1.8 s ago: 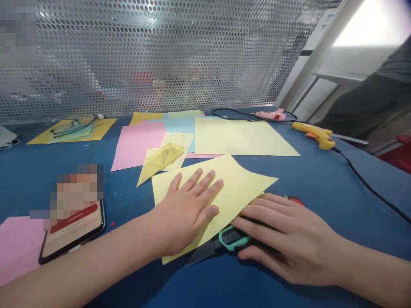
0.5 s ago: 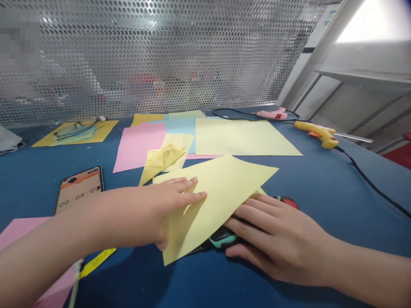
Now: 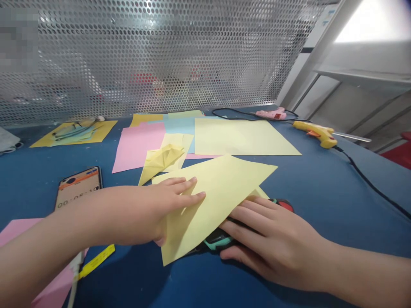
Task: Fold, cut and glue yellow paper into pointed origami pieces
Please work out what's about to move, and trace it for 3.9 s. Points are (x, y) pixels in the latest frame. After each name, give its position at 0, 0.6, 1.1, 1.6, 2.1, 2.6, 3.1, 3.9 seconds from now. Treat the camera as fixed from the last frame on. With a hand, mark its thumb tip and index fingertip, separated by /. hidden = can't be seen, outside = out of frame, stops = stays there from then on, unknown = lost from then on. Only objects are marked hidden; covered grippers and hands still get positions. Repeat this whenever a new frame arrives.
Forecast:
green and black utility knife: (222, 240) (219, 240) (218, 240) (218, 239) (218, 239) (218, 239) (217, 242) (271, 129)
right hand: (223, 250)/(216, 227) (221, 252)/(215, 230) (221, 251)/(214, 228) (220, 253)/(215, 230) (219, 252)/(214, 229) (220, 254)/(214, 231) (219, 258)/(212, 230) (267, 137)/(259, 134)

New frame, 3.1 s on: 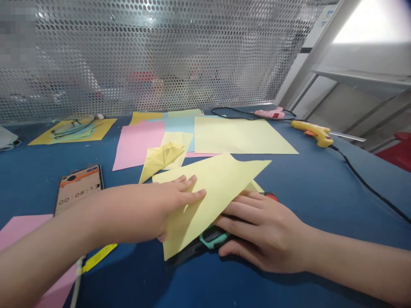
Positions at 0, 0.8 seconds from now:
green and black utility knife: (217, 236) (270, 128)
right hand: (220, 251)/(213, 226) (266, 135)/(258, 132)

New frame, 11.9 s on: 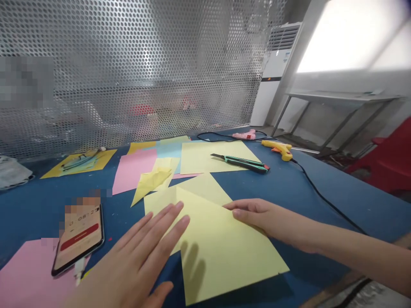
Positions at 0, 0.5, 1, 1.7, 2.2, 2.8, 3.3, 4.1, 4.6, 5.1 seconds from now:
yellow paper sheet: (222, 244) (217, 222) (215, 224) (211, 203) (214, 205) (211, 205) (209, 206) (207, 207) (212, 204) (214, 202)
left hand: (158, 264)/(188, 224) (196, 250)/(206, 201) (200, 212)/(204, 200) (190, 193)/(204, 180) (198, 215)/(188, 214) (195, 214)/(213, 195) (197, 220)/(210, 197) (195, 220)/(209, 198) (190, 214)/(216, 204) (180, 213)/(224, 215)
right hand: (227, 211)/(219, 215) (224, 196)/(218, 189) (256, 231)/(233, 224) (230, 205)/(235, 202) (234, 209)/(218, 196) (243, 204)/(223, 214) (241, 205)/(219, 214) (234, 209)/(211, 203) (232, 203)/(222, 194) (233, 205)/(225, 199)

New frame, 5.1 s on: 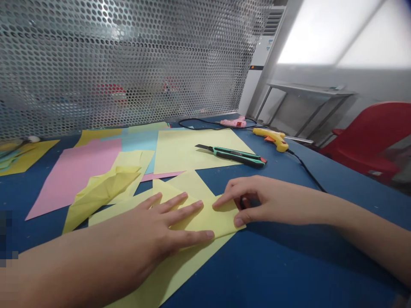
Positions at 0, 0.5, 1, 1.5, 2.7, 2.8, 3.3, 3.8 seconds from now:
yellow paper sheet: (200, 218) (200, 219) (198, 222) (193, 220) stops
left hand: (148, 242)/(216, 238) (161, 239)/(216, 244) (180, 255)/(209, 219) (173, 253)/(183, 192) (161, 244)/(150, 243) (160, 242)/(151, 243) (165, 238)/(171, 219) unknown
right hand: (229, 223)/(215, 209) (232, 232)/(220, 218) (233, 229)/(226, 226) (227, 240)/(225, 231) (233, 230)/(213, 236) (226, 230)/(213, 237) (233, 229)/(206, 242) (231, 231)/(207, 249)

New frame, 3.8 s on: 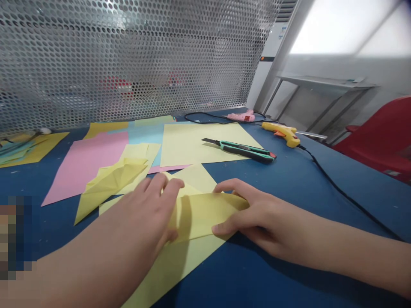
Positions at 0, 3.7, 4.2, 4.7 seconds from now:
yellow paper sheet: (198, 214) (190, 215) (187, 217) (205, 198)
right hand: (238, 224)/(214, 241) (236, 219)/(211, 229) (219, 235)/(203, 227) (232, 183)/(222, 200)

